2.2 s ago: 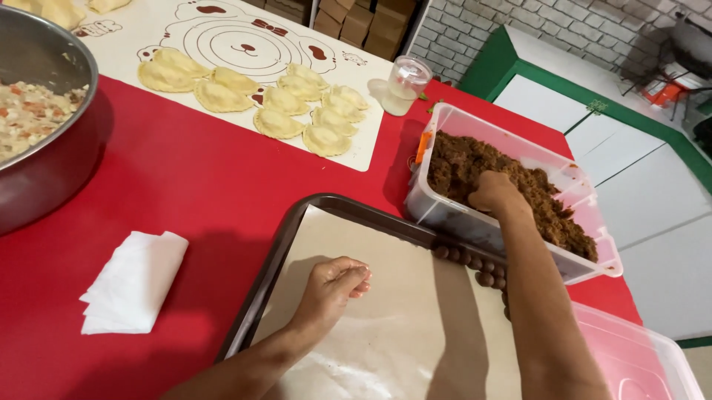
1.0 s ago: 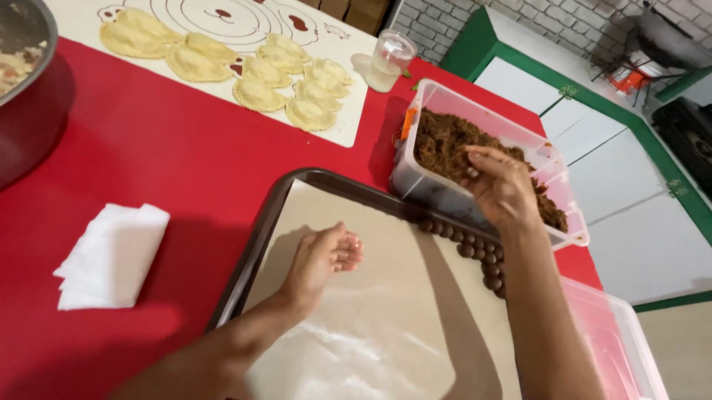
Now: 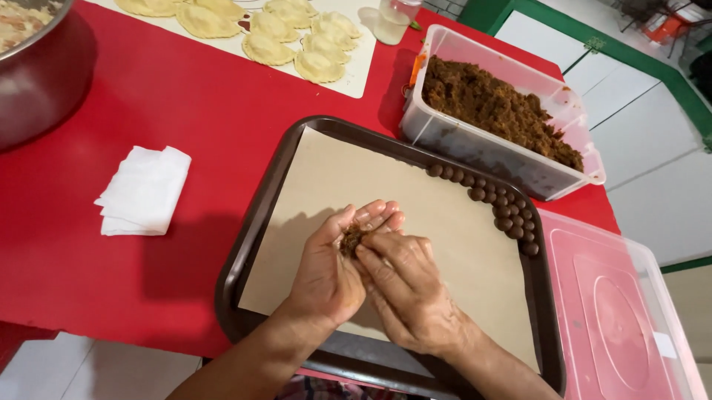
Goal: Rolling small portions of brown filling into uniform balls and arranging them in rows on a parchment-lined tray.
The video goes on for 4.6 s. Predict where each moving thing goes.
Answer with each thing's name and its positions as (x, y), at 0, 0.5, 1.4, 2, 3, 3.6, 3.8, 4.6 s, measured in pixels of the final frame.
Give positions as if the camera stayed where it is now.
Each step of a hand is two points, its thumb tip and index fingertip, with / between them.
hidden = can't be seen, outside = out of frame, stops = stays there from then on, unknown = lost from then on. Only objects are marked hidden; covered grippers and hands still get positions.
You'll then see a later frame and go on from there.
small ball of brown filling: (353, 241) (365, 253) (362, 263) (360, 270) hidden hidden hidden hidden
left hand: (354, 208)/(379, 207) (353, 221)/(389, 207) (352, 222)/(397, 207) (336, 218)/(353, 256) (334, 346)/(285, 243) (314, 306)/(290, 212) (363, 223)/(396, 205) (359, 220)/(392, 186)
right hand: (367, 280)/(360, 251) (419, 270)/(403, 248) (343, 256)/(330, 196) (374, 272)/(344, 195) (352, 276)/(327, 205) (353, 233)/(367, 176) (351, 258)/(346, 192) (350, 238)/(350, 173)

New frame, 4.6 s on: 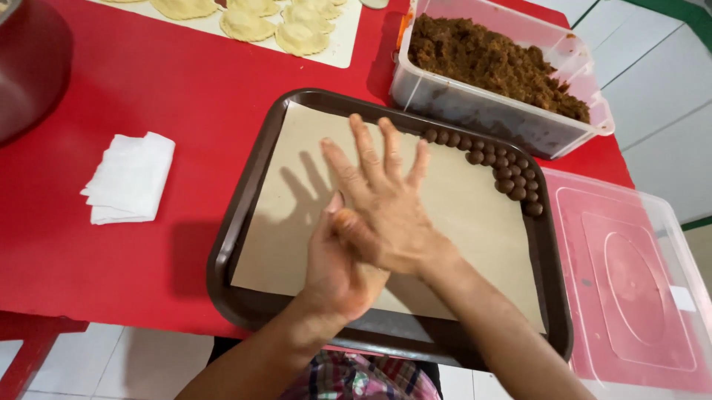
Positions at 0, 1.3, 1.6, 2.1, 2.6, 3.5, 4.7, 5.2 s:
small ball of brown filling: hidden hidden hidden hidden hidden hidden (470, 179) (492, 177)
left hand: (338, 190)/(371, 153) (362, 218)/(408, 191) (320, 311)/(288, 219) (340, 309)/(309, 217) (342, 210)/(386, 184) (345, 207)/(374, 182) (467, 144)/(454, 168) (481, 143)/(472, 164)
right hand: (334, 211)/(328, 143) (327, 280)/(325, 194) (332, 272)/(321, 191) (332, 280)/(332, 188) (340, 266)/(333, 195) (338, 264)/(312, 191) (520, 283)/(529, 249) (519, 287)/(524, 259)

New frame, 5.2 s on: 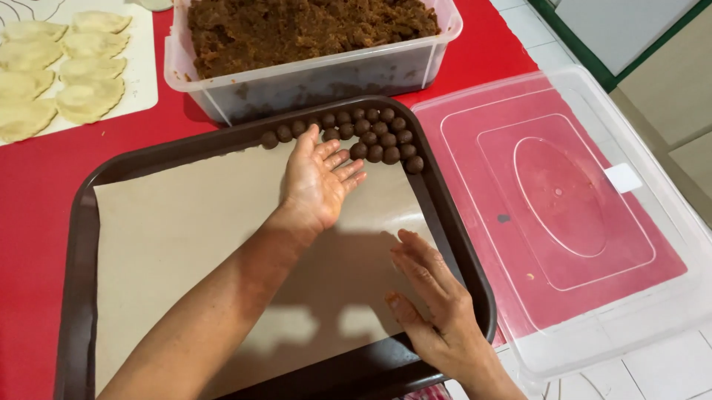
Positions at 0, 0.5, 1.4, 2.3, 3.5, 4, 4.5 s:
small ball of brown filling: (358, 151) (357, 158) (369, 193) (403, 268) (332, 307) (300, 314) (181, 327)
left hand: (314, 128)/(339, 142) (367, 166)/(353, 157) (368, 190)/(371, 179) (403, 274)/(414, 255) (326, 296)/(347, 305) (303, 295)/(316, 321) (171, 300)/(198, 312)
right hand: (395, 294)/(391, 257) (395, 297)/(393, 256) (431, 274)/(421, 254) (420, 280)/(415, 270) (341, 315)/(336, 296) (317, 312)/(303, 317) (266, 138)/(264, 145)

